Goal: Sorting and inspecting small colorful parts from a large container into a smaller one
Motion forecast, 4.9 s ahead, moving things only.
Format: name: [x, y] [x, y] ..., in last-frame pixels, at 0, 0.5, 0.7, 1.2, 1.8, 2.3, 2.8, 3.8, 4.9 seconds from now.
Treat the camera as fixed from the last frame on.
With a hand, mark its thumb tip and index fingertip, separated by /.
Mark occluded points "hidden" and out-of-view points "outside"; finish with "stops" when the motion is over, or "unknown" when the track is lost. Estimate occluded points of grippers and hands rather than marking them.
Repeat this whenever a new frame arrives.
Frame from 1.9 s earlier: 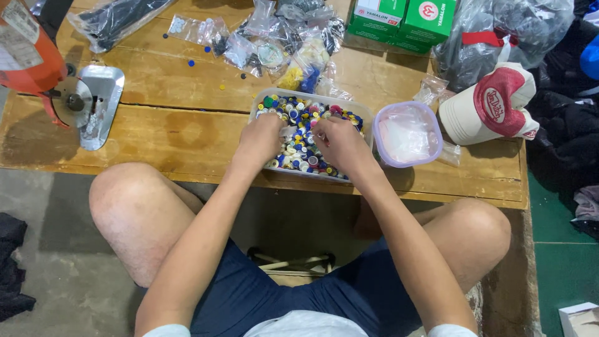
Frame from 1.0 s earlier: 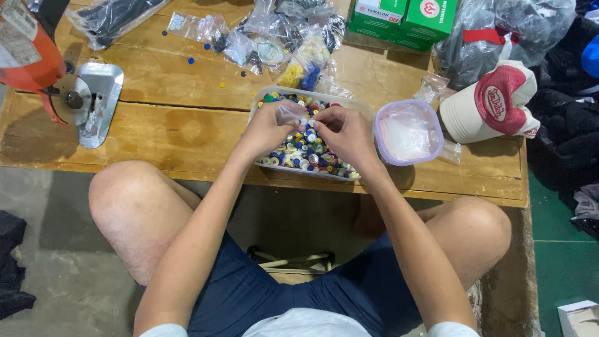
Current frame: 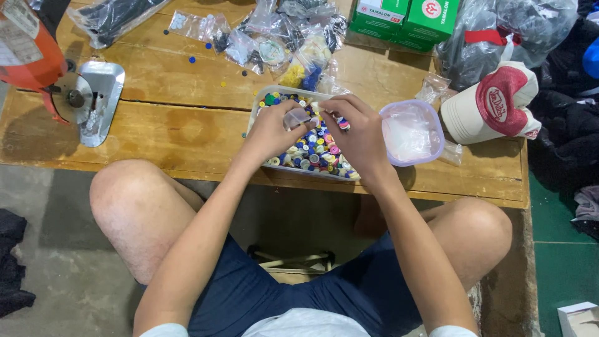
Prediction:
small clear plastic bag: [297, 118] [304, 123] [303, 122] [305, 124] [306, 128] [310, 121] [317, 124] [334, 136] [312, 81]
small white button: [315, 106] [311, 120] [309, 121] hidden hidden hidden hidden hidden hidden
left hand: [308, 127]/[307, 115] [311, 135]/[314, 118] [315, 132]/[315, 111] [318, 137]/[320, 119] [320, 144]/[325, 121] [322, 128]/[330, 123] [325, 130]/[335, 127] [346, 156]/[351, 143] [317, 79]/[321, 69]
right hand: [323, 112]/[318, 105] [319, 123]/[314, 115] [317, 123]/[312, 120] [315, 126]/[306, 117] [314, 124]/[310, 120] [320, 119]/[324, 116] [329, 115]/[334, 111] [344, 132]/[351, 124] [325, 145]/[320, 128]

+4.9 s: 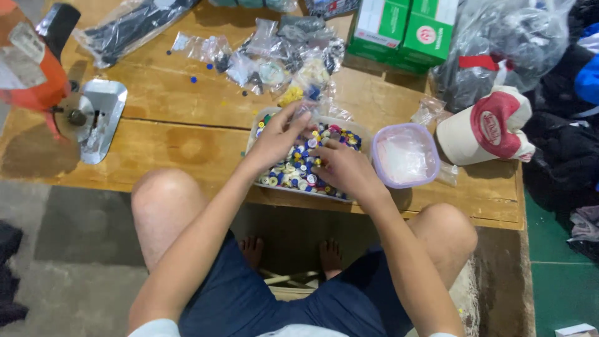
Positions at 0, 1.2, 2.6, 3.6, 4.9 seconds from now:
small clear plastic bag: [304, 114] [299, 145] [298, 148] [302, 150] [305, 153]
left hand: [309, 114]/[313, 102] [305, 159]/[307, 133] [303, 160]/[308, 136] [305, 163]/[310, 138] [308, 165]/[313, 139]
right hand: [317, 173]/[312, 157] [319, 174]/[317, 168] [326, 152]/[321, 147] [319, 161]/[320, 157] [326, 152]/[315, 137]

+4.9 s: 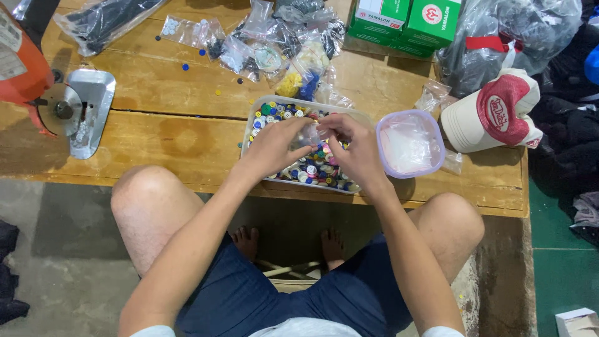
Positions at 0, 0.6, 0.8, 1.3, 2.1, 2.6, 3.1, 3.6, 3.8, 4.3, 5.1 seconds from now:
small clear plastic bag: [307, 136] [287, 109] [281, 120] [296, 122] [294, 133] [297, 125] [285, 127] [284, 148] [287, 151] [286, 133] [290, 143]
left hand: [310, 149]/[315, 121] [293, 102]/[291, 89] [273, 96]/[289, 93] [304, 129]/[300, 119] [295, 112]/[314, 123] [297, 110]/[309, 117] [301, 137]/[295, 135] [277, 174]/[286, 147] [285, 172]/[291, 148] [295, 141]/[298, 136] [296, 149]/[304, 142]
right hand: [330, 135]/[318, 119] [334, 145]/[331, 132] [334, 151]/[327, 136] [333, 146]/[332, 140] [332, 119]/[335, 108] [323, 120]/[319, 111] [312, 160]/[304, 157] [297, 176]/[298, 168] [298, 173]/[295, 169] [313, 142]/[310, 136] [309, 150]/[304, 142]

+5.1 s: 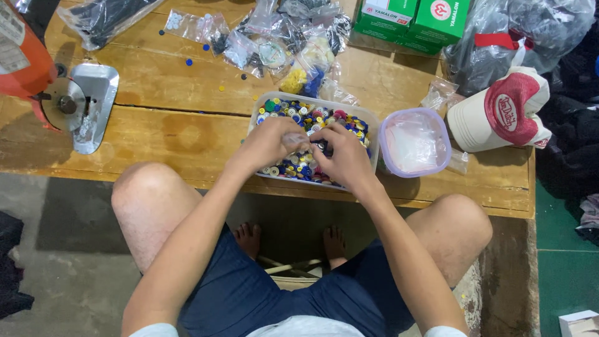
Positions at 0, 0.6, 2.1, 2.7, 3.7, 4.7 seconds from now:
small clear plastic bag: [295, 140] [292, 123] [289, 116] [296, 152] [289, 134] [292, 125]
left hand: [301, 147]/[309, 140] [316, 133]/[318, 121] [303, 119]/[308, 113] [296, 165]/[303, 150] [303, 149]/[300, 142] [309, 136]/[314, 124]
right hand: [314, 148]/[309, 140] [317, 132]/[319, 124] [326, 128]/[322, 125] [320, 148]/[315, 143] [316, 163]/[312, 156] [319, 130]/[317, 121]

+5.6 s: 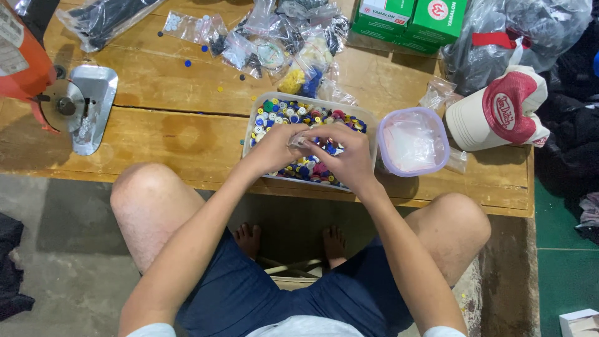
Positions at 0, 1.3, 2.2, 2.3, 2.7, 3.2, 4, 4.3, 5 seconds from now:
small clear plastic bag: [299, 142] [298, 143] [293, 130] [292, 129] [300, 138] [287, 125] [289, 129] [290, 134] [292, 134]
left hand: [315, 151]/[315, 139] [306, 151]/[312, 142] [313, 133]/[317, 128] [313, 134]/[315, 129] [321, 150]/[320, 140] [305, 136]/[295, 130] [301, 132]/[304, 117] [296, 138]/[298, 126] [299, 141]/[304, 129]
right hand: [303, 141]/[302, 131] [317, 150]/[315, 142] [315, 134]/[320, 115] [314, 134]/[319, 117] [312, 138]/[308, 128] [320, 140]/[316, 134] [327, 135]/[321, 120] [332, 139]/[329, 124] [325, 136]/[314, 124]

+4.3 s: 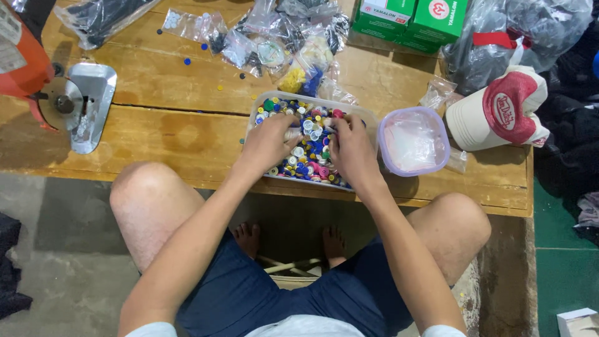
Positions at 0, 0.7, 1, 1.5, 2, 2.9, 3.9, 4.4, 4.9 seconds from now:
small clear plastic bag: [293, 134] [295, 134] [291, 133] [296, 130] [291, 124] [291, 124] [287, 122] [294, 128] [300, 136]
small white button: hidden hidden hidden hidden hidden hidden [312, 123] [327, 113] hidden
left hand: [299, 138]/[301, 125] [302, 140]/[307, 128] [296, 137]/[300, 129] [308, 132]/[314, 120] [304, 124]/[306, 120] [303, 124]/[305, 120] [307, 124]/[307, 118] [316, 131]/[314, 129] [317, 146]/[316, 138]
right hand: [335, 139]/[332, 124] [328, 136]/[317, 124] [320, 141]/[317, 133] [326, 131]/[319, 125] [326, 136]/[324, 124] [321, 138]/[314, 130] [317, 127]/[314, 118] [329, 113]/[328, 106] [312, 132]/[306, 126]

